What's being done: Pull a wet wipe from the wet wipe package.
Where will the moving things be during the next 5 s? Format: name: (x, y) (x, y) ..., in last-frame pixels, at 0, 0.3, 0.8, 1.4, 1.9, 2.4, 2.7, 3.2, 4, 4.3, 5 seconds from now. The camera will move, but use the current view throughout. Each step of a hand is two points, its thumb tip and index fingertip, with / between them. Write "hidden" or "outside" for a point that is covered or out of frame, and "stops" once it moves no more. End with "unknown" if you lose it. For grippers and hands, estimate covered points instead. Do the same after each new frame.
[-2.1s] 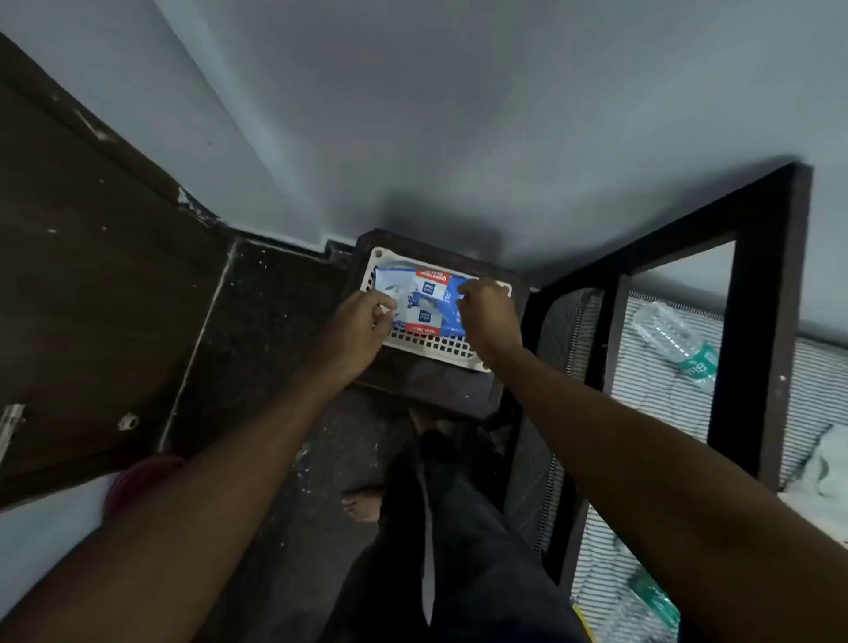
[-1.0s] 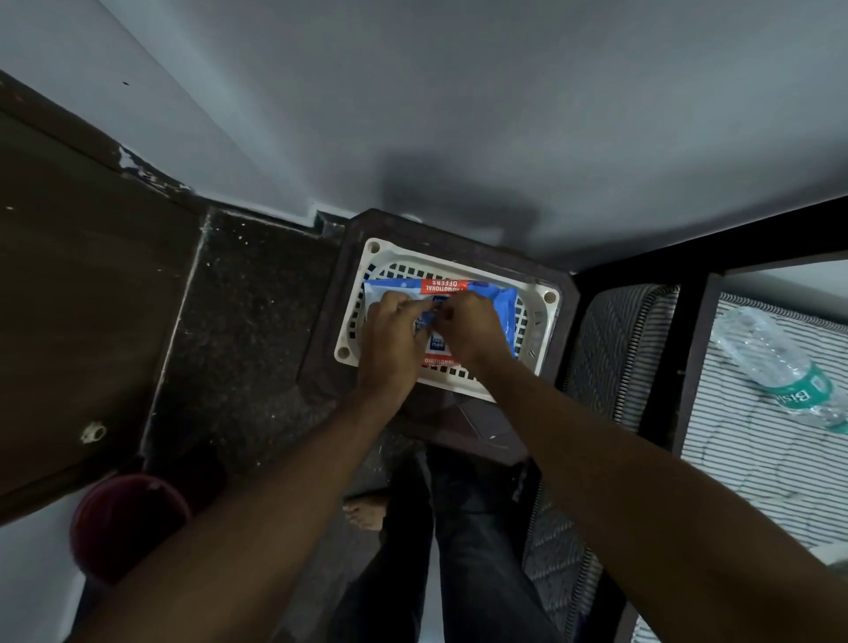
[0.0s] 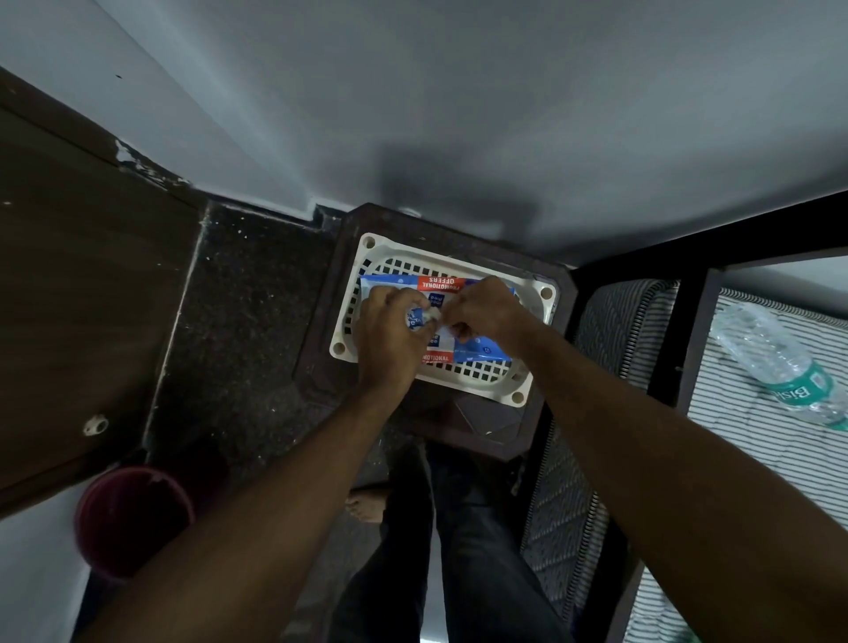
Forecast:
white wet wipe: (433, 314) (434, 315) (437, 319) (437, 325) (441, 323) (434, 310) (445, 308) (449, 305) (441, 302) (435, 311) (443, 293)
left hand: (437, 326)/(425, 306) (434, 325)/(428, 305) (427, 317)/(425, 315) (426, 321)/(424, 319) (425, 325)/(423, 323) (416, 307)/(412, 299) (436, 317)/(430, 303) (437, 320)/(430, 316) (416, 305)/(417, 307) (404, 300)/(406, 299) (408, 295)/(407, 297)
right hand: (448, 321)/(448, 322) (441, 321)/(444, 319) (446, 315)/(441, 323) (442, 321)/(445, 328) (444, 313)/(444, 325) (443, 328)/(457, 329) (453, 300)/(451, 315) (448, 281)/(467, 314) (461, 272)/(460, 302) (462, 311)/(468, 317) (466, 266)/(469, 274)

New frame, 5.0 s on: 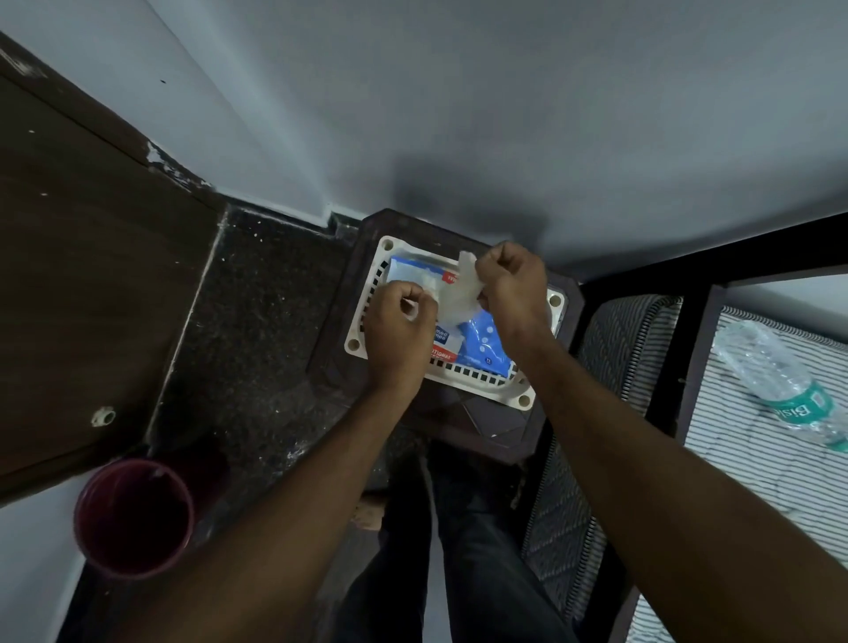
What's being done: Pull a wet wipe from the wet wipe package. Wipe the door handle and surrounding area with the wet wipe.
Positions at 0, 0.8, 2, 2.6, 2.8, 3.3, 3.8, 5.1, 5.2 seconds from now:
blue wet wipe package: (448, 317) (427, 297) stops
white wet wipe: (458, 293) (415, 275) outside hidden hidden hidden hidden hidden hidden
left hand: (424, 294)/(423, 295) (398, 288)/(409, 272) outside unknown
right hand: (480, 268)/(484, 275) (431, 247)/(439, 259) outside unknown

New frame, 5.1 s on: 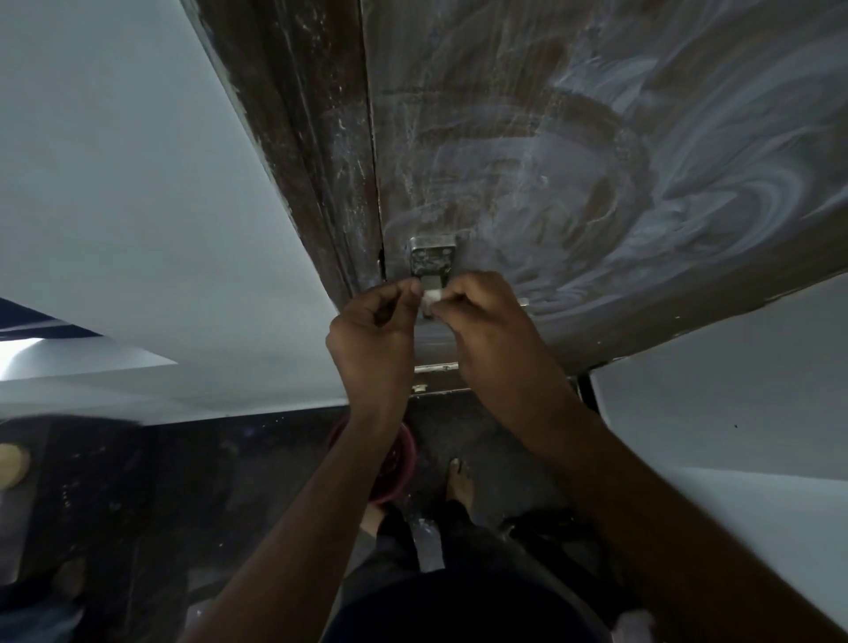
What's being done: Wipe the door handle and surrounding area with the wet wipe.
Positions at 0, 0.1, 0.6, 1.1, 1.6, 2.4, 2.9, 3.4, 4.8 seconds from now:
white wet wipe: (433, 296) (441, 290) (438, 290) (483, 292) (493, 292) (456, 310) (519, 313) (518, 308) (530, 301)
right hand: (460, 337)/(441, 314) (469, 326)/(450, 306) (446, 326)/(441, 306) (493, 318)/(491, 299) (506, 315)/(507, 298) (450, 329)/(456, 320) (512, 320)/(533, 310) (513, 323)/(515, 301) (554, 297)/(538, 280)

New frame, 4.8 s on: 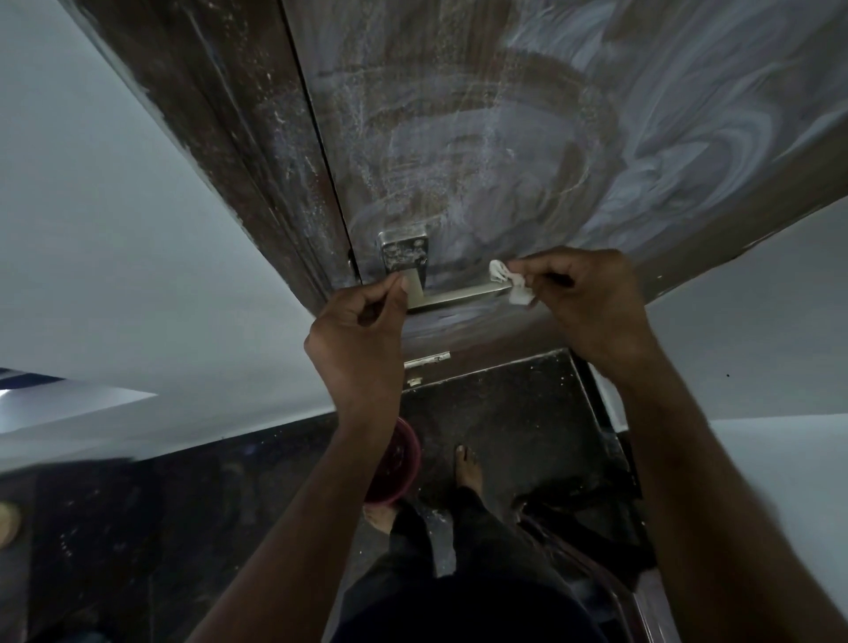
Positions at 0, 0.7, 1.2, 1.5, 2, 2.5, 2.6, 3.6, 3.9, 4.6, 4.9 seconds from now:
white wet wipe: (511, 282) (413, 279) (389, 257) (394, 251) (367, 253) (377, 239) (399, 232) (381, 241) (363, 258) (362, 250) (379, 264)
left hand: (402, 282)/(389, 268) (397, 287)/(390, 273) (381, 282)/(377, 265) (370, 275)/(362, 262) (347, 267)/(347, 248) (347, 264)/(341, 239) (348, 262)/(339, 238) (359, 263)/(351, 242) (338, 277)/(332, 257) (356, 276)/(348, 251) (369, 281)/(360, 251)
right hand: (535, 275)/(517, 260) (434, 287)/(425, 259) (409, 263)/(411, 248) (415, 254)/(417, 245) (402, 248)/(393, 239) (403, 253)/(388, 238) (417, 239)/(415, 224) (395, 245)/(400, 227) (366, 274)/(369, 258) (383, 252)/(388, 247) (389, 269)/(396, 264)

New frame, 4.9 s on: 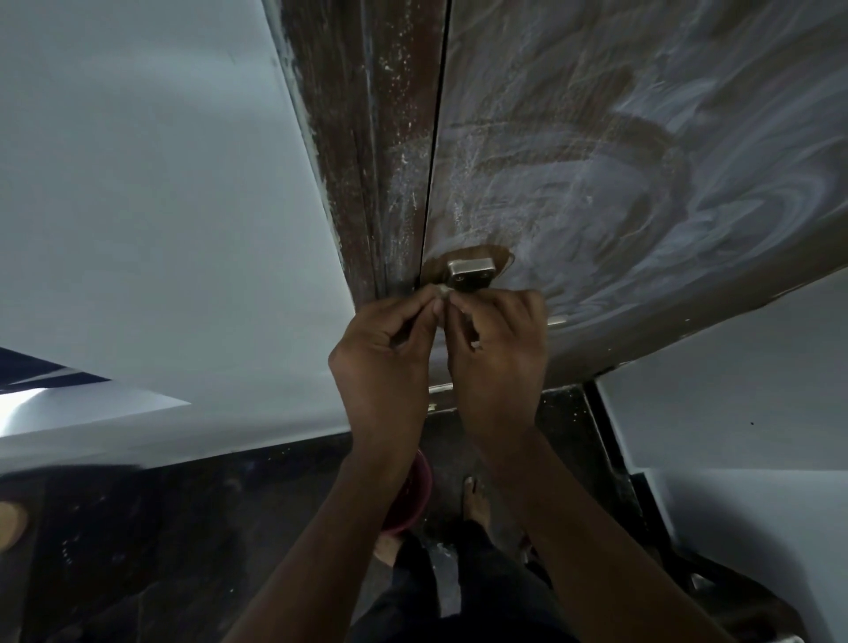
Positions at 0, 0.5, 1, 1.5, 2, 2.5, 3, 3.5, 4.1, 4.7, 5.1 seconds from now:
white wet wipe: (444, 292) (458, 313) (471, 327) (471, 319) (483, 318) (494, 318) (558, 313) (485, 322) (484, 305) (481, 320) (516, 345)
left hand: (438, 307)/(432, 278) (444, 321)/(434, 296) (448, 325)/(435, 303) (469, 334)/(465, 314) (485, 328)/(485, 308) (490, 332)/(490, 311) (484, 332)/(480, 315) (475, 331)/(470, 311) (465, 332)/(459, 308) (465, 333)/(460, 311) (469, 328)/(465, 305)
right hand: (454, 297)/(460, 293) (466, 325)/(473, 316) (497, 349)/(494, 354) (479, 336)/(477, 319) (500, 338)/(486, 329) (505, 307)/(505, 316) (562, 329)/(552, 318) (478, 340)/(471, 326) (483, 324)/(486, 314) (468, 327)/(475, 319) (530, 347)/(537, 334)

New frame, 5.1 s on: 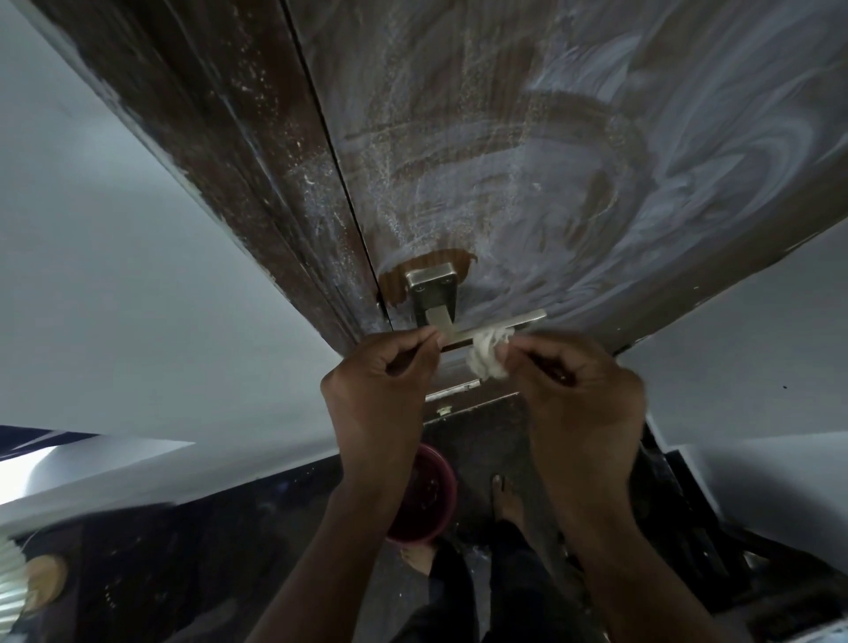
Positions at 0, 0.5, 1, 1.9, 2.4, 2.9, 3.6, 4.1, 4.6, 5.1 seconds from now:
white wet wipe: (489, 353) (454, 309) (390, 305) (435, 325) (415, 324) (425, 341) (460, 321) (463, 324) (470, 336) (502, 331)
left hand: (439, 340)/(431, 316) (430, 330)/(426, 311) (395, 327)/(386, 305) (428, 335)/(411, 310) (416, 336)/(401, 322) (429, 355)/(422, 340) (415, 341)/(408, 329) (424, 335)/(413, 322) (430, 335)/(415, 321) (433, 328)/(419, 318)
right hand: (504, 352)/(509, 337) (470, 297)/(461, 296) (400, 317)/(400, 304) (461, 321)/(444, 303) (472, 333)/(452, 324) (441, 363)/(439, 350) (442, 342)/(443, 348) (444, 348)/(440, 349) (455, 358)/(452, 351) (488, 350)/(486, 343)

